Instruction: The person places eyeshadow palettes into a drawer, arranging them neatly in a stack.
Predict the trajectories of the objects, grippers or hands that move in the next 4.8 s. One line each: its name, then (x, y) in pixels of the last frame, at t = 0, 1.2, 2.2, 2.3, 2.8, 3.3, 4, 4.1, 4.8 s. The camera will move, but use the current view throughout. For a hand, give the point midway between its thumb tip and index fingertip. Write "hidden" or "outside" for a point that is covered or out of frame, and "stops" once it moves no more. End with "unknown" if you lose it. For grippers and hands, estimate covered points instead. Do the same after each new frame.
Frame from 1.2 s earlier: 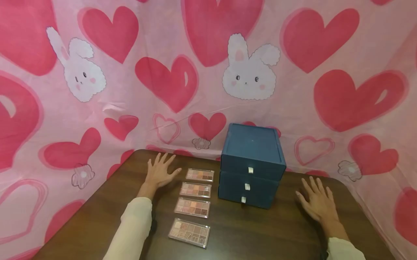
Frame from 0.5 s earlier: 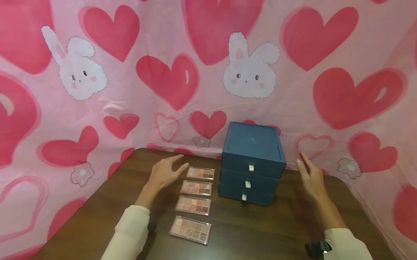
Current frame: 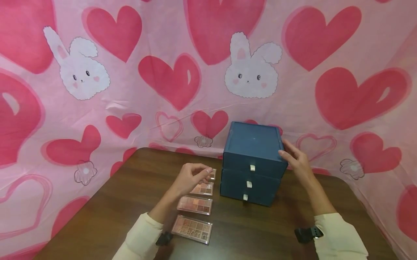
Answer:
blue plastic drawer with white pull tab: (254, 165) (254, 165) (255, 167) (254, 168) (254, 171) (255, 176) (255, 183) (255, 184) (255, 187)
left hand: (212, 173) (257, 166) (259, 170) (259, 171) (259, 178) (260, 187) (261, 203) (262, 206) (264, 220)

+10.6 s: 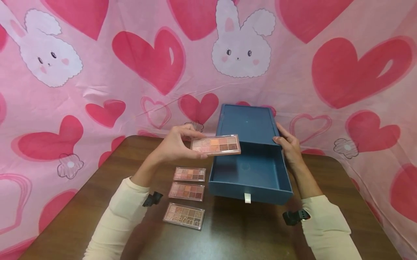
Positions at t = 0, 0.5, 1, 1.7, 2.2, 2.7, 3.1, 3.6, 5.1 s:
clear-cased eyeshadow palette, peach and brown shades: (216, 146) (236, 155) (250, 165) (255, 174) stops
left hand: (206, 147) (226, 157) (241, 167) (248, 175) (248, 177) (244, 178) (239, 176) (222, 166) (178, 175)

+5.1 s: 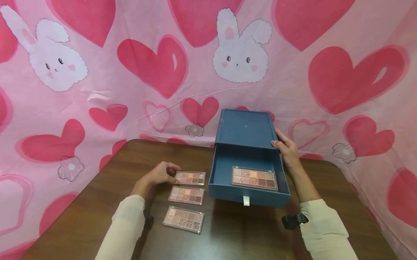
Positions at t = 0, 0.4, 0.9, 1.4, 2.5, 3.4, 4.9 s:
clear-cased eyeshadow palette, pink and brown shades: (190, 178) (190, 177) (189, 178) (189, 176) (186, 169) (188, 160) (220, 155)
left hand: (179, 177) (182, 179) (181, 180) (181, 179) (178, 170) (179, 163) (209, 158)

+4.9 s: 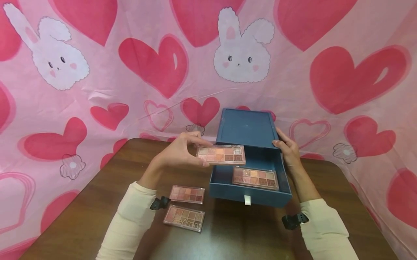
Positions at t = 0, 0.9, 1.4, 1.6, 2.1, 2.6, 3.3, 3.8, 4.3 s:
clear-cased eyeshadow palette, pink and brown shades: (221, 155) (254, 170) (256, 175) stops
left hand: (211, 157) (245, 170) (247, 174) (247, 175) (245, 173) (231, 164) (201, 168) (186, 188) (182, 196)

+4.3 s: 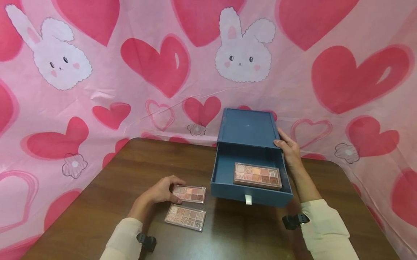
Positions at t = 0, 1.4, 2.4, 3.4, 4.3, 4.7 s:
clear-cased eyeshadow palette, rosy shades: (188, 194) (190, 192) (188, 183) (187, 167) (215, 170) (232, 171)
left hand: (183, 195) (180, 194) (178, 183) (175, 169) (204, 168) (223, 168)

